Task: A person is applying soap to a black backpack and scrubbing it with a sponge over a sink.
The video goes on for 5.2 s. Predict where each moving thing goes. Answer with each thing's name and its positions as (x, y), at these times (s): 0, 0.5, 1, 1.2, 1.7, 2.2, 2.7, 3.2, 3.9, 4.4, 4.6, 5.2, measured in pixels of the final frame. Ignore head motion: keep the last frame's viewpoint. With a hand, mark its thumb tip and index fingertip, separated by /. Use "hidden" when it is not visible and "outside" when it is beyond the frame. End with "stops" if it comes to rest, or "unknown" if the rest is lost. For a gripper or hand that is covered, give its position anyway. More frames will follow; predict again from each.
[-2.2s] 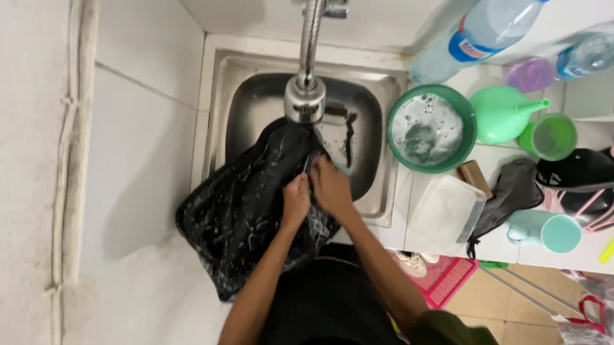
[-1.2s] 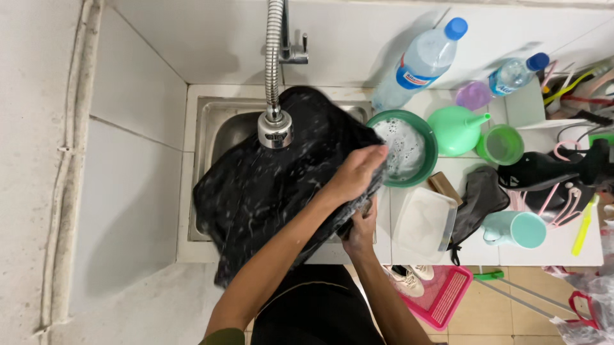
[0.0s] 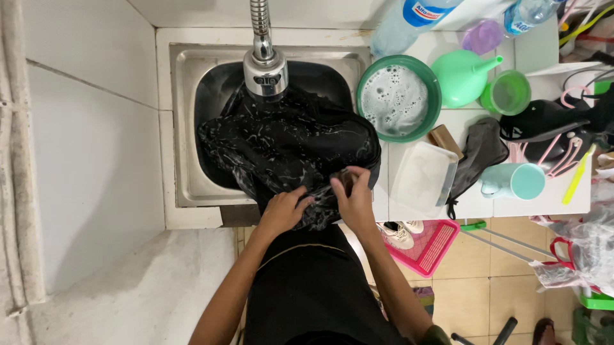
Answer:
black backpack: (290, 151) (292, 153) (290, 153) (289, 154) (288, 152) (288, 157) (270, 165) (260, 176) (262, 176) (258, 178) (256, 177) (261, 176)
dark scrubbing sponge: (345, 182) (315, 222) (323, 193) (347, 185) (325, 217) (393, 108) (320, 146) (293, 180) (396, 102) (280, 208) (273, 164) hidden
left hand: (313, 205)/(310, 199) (309, 201)/(307, 210) (298, 208)/(296, 219) (291, 209)/(290, 222) (289, 210)/(283, 223) (353, 184)/(341, 181) (297, 189)/(305, 210) (253, 221)/(257, 244) (318, 214)/(300, 210) (272, 193)/(280, 195) (257, 201)/(267, 199) (260, 208)/(264, 203)
right hand: (335, 186)/(350, 176) (314, 236)/(304, 224) (313, 199)/(319, 185) (338, 189)/(342, 177) (317, 231)/(314, 216) (382, 117)/(397, 105) (313, 152)/(316, 140) (286, 192)/(287, 176) (387, 108)/(404, 90) (276, 216)/(275, 202) (270, 167)/(271, 161) (269, 216)/(274, 207)

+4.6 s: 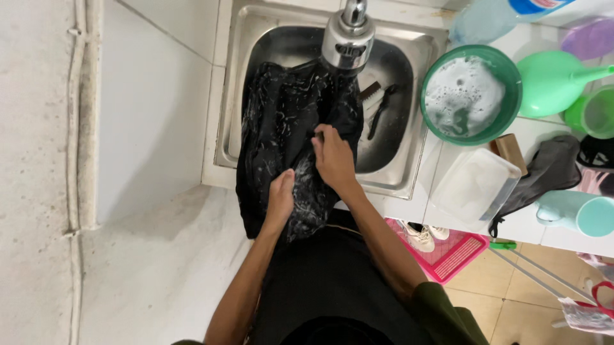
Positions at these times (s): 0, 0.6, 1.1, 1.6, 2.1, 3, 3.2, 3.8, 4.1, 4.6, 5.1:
black backpack: (296, 149) (300, 149) (296, 154) (299, 153) (300, 155) (298, 154) (298, 155) (305, 154) (302, 153) (307, 147) (308, 142)
dark scrubbing sponge: (318, 140) hidden hidden (344, 103) (331, 125) (307, 167) (335, 100) (363, 144) (374, 161) (364, 169) (365, 171)
left hand: (293, 174)/(302, 173) (294, 181)/(298, 176) (298, 187)/(299, 206) (304, 189)/(300, 207) (308, 193)/(303, 209) (309, 197)/(301, 212) (307, 192)/(300, 205) (315, 191)/(305, 199) (357, 170)/(331, 142) (245, 113)/(242, 111) (268, 121)/(271, 107)
right hand: (314, 142)/(316, 136) (303, 192)/(309, 183) (316, 171)/(323, 161) (334, 107)/(337, 103) (353, 138)/(365, 121) (306, 178)/(304, 172) (326, 106)/(329, 102) (349, 143)/(353, 139) (364, 157)/(375, 157) (365, 142)/(364, 144) (351, 161)/(363, 159)

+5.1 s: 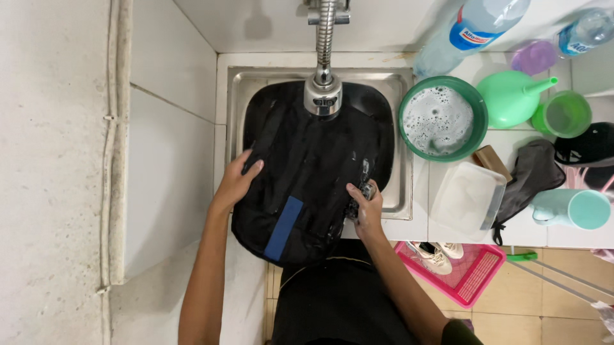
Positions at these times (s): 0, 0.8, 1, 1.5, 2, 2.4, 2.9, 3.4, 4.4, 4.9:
black backpack: (305, 177) (306, 176) (304, 178) (305, 171) (286, 173) (284, 173) (281, 171) (278, 178) (285, 170) (279, 170)
dark scrubbing sponge: (363, 196) (427, 122) (427, 123) (389, 160) (327, 190) (336, 180) (347, 167) (360, 153) (433, 119) (270, 208)
left hand: (267, 164)/(269, 152) (311, 203)/(290, 191) (305, 194)/(291, 197) (323, 220)/(308, 230) (283, 216)/(274, 219) (274, 208)/(269, 210) (271, 216)/(269, 212) (284, 223)/(276, 217) (294, 203)/(284, 210) (253, 202)/(284, 194)
right hand: (347, 189)/(359, 186) (425, 139)/(430, 118) (423, 137)/(431, 116) (386, 161)/(387, 153) (322, 200)/(326, 194) (300, 246)/(290, 241) (285, 250)/(270, 247) (349, 147)/(359, 140) (422, 122)/(438, 112) (264, 217)/(268, 199)

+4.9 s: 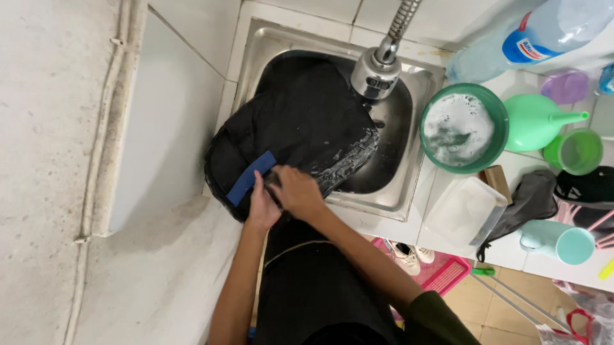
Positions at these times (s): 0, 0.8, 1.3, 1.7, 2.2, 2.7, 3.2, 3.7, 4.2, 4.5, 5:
dark scrubbing sponge: (273, 180) (277, 173) (313, 143) (342, 119) (330, 132) (292, 148) (244, 180) (254, 168) (256, 157) (337, 122) (453, 125)
left hand: (256, 170)/(288, 169) (249, 172)/(279, 169) (298, 182)/(283, 163) (295, 188)/(270, 164) (276, 171)/(269, 187) (268, 171)/(264, 171) (246, 205)/(243, 197) (257, 180)/(247, 170) (248, 179)/(258, 183) (262, 180)/(258, 179) (277, 175)/(269, 179)
right hand: (266, 188)/(273, 171) (272, 178)/(279, 167) (322, 134)/(332, 131) (335, 118)/(346, 116) (320, 133)/(330, 126) (285, 145)/(288, 149) (240, 192)/(236, 175) (250, 175)/(247, 164) (253, 164)/(256, 156) (330, 130)/(333, 120) (445, 136)/(457, 119)

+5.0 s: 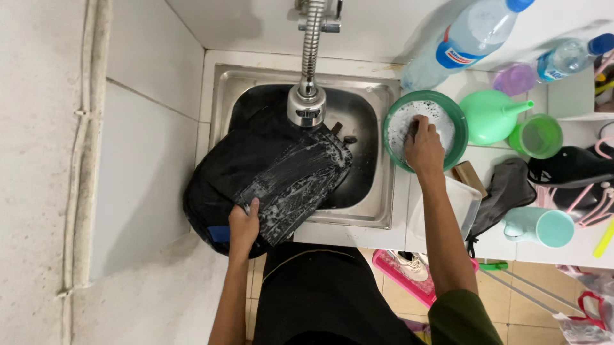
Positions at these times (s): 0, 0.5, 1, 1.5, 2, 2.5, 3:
dark scrubbing sponge: (414, 129) (227, 183) (236, 189) (215, 200) (248, 152) (278, 107) (290, 99)
left hand: (257, 202)/(252, 206) (209, 181)/(221, 173) (234, 193)/(232, 199) (227, 217)/(222, 206) (246, 210)/(210, 188) (246, 207)/(210, 184) (252, 208)/(209, 183)
right hand: (410, 140)/(417, 123) (246, 168)/(247, 154) (236, 197)/(230, 187) (212, 210)/(205, 201) (202, 192)/(204, 187) (274, 115)/(279, 103) (285, 107)/(286, 96)

